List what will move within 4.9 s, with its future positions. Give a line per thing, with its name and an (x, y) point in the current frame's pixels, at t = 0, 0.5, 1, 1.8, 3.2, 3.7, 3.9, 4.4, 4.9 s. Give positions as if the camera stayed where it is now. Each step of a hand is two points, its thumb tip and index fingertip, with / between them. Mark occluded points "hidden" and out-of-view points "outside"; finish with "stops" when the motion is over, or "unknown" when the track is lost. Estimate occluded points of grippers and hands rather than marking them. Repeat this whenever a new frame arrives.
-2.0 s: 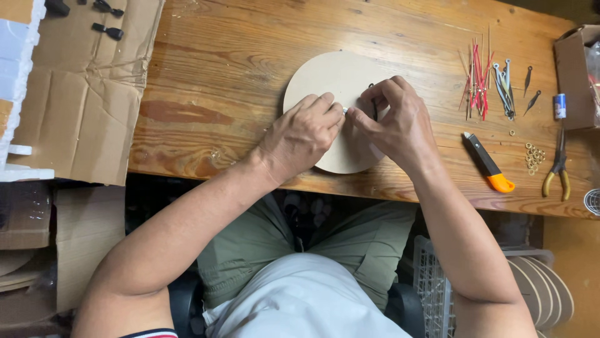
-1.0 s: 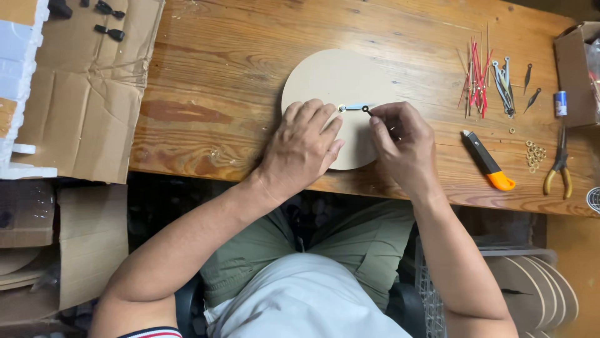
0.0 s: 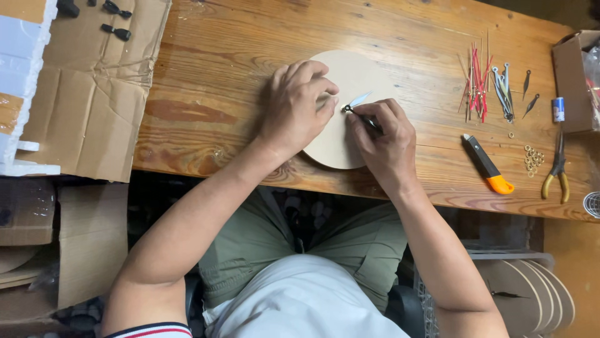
long black clock hand: (367, 119) (366, 118) (366, 117) (361, 114) hidden hidden hidden (380, 119) (378, 118)
left hand: (335, 101)/(333, 94) (345, 101)/(338, 105) (344, 100)/(338, 109) (344, 103)/(337, 111) (343, 100)/(337, 108) (345, 102)/(339, 107) stops
right hand: (353, 116)/(356, 114) (352, 116)/(355, 112) (352, 114)/(356, 112) (356, 109)/(364, 115) (357, 107)/(368, 115) (356, 108)/(369, 111) (355, 107)/(370, 112) (359, 109)/(367, 113) (356, 107)/(364, 109)

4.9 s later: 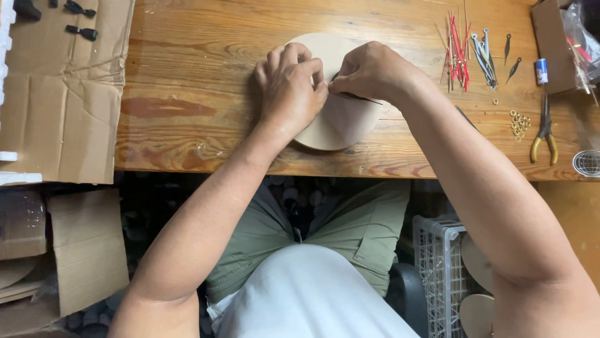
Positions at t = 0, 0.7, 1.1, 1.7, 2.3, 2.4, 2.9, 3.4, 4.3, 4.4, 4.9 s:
long black clock hand: (357, 97) (355, 99) hidden hidden hidden hidden hidden hidden (346, 120) (354, 116) hidden
right hand: (334, 88)/(342, 89) (333, 88)/(342, 93) (336, 89)/(343, 95) (338, 88)/(342, 95) (336, 88)/(349, 98) (336, 88)/(348, 98) (337, 90)/(344, 97) (340, 90)/(344, 97) (342, 102)/(344, 98) (344, 99)/(344, 100) (346, 93)/(345, 99)

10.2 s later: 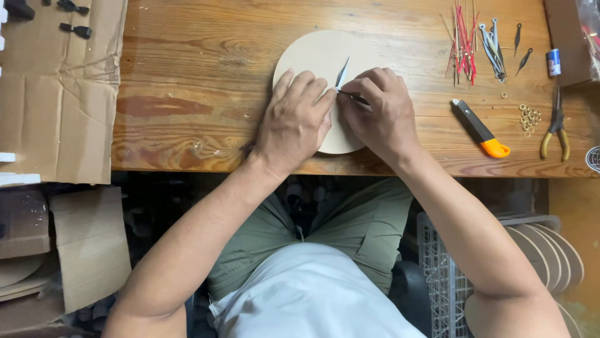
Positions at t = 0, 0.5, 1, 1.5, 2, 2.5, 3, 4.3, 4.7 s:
long black clock hand: (358, 99) (355, 98) (352, 97) (349, 114) (346, 112) (348, 111) stops
left hand: (330, 108)/(333, 94) (330, 108)/(334, 94) (331, 100)/(330, 93) (325, 93)/(313, 65) (329, 88)/(315, 55) (330, 88)/(314, 54) (334, 87)/(312, 46) (327, 99)/(326, 70) (330, 100)/(332, 79)
right hand: (345, 94)/(345, 90) (346, 96)/(341, 95) (350, 85)/(354, 88) (341, 86)/(349, 81) (344, 85)/(346, 80) (342, 85)/(344, 78) (343, 85)/(342, 82) (339, 127)/(364, 110) (351, 120)/(365, 113)

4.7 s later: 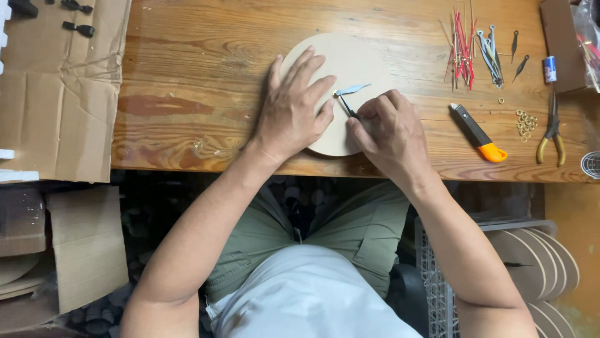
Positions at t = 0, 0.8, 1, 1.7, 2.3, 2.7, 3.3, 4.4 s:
long black clock hand: (351, 111) (360, 93) stops
left hand: (331, 103)/(334, 82) (329, 103)/(335, 83) (330, 102)/(336, 84) (347, 103)/(348, 94) (348, 100)/(345, 95) (348, 94)/(344, 96) (347, 95)/(342, 98) (346, 99)/(342, 98)
right hand: (352, 122)/(366, 115) (369, 94)/(391, 85) (374, 87)/(394, 81) (377, 105)/(384, 96) (379, 99)/(385, 94) (381, 95)/(389, 91) (362, 105)/(370, 92) (366, 100)/(373, 93)

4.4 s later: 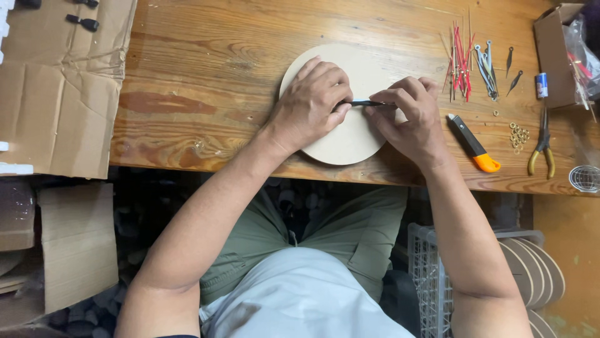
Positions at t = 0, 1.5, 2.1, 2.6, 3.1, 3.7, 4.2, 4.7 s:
round wooden clock face: (338, 103) (338, 104) (339, 104) (340, 108) (350, 117) (351, 127) stops
long black clock hand: (366, 103) (364, 101) (366, 102) (364, 105) (372, 102) (374, 112) stops
short black clock hand: (358, 102) (358, 102) (358, 102) (358, 102) (366, 111) (368, 120) stops
left hand: (348, 105)/(344, 104) (348, 106)/(345, 101) (351, 102)/(351, 90) (281, 146)/(300, 87) (296, 141)/(295, 108) (295, 138)/(296, 116) (297, 138)/(296, 114) (295, 137)/(295, 111)
right hand: (367, 108)/(374, 101) (383, 98)/(388, 96) (390, 104)/(394, 93) (397, 115)/(400, 98) (413, 115)/(411, 108) (391, 148)/(422, 103) (388, 136)/(397, 111) (378, 141)/(382, 109)

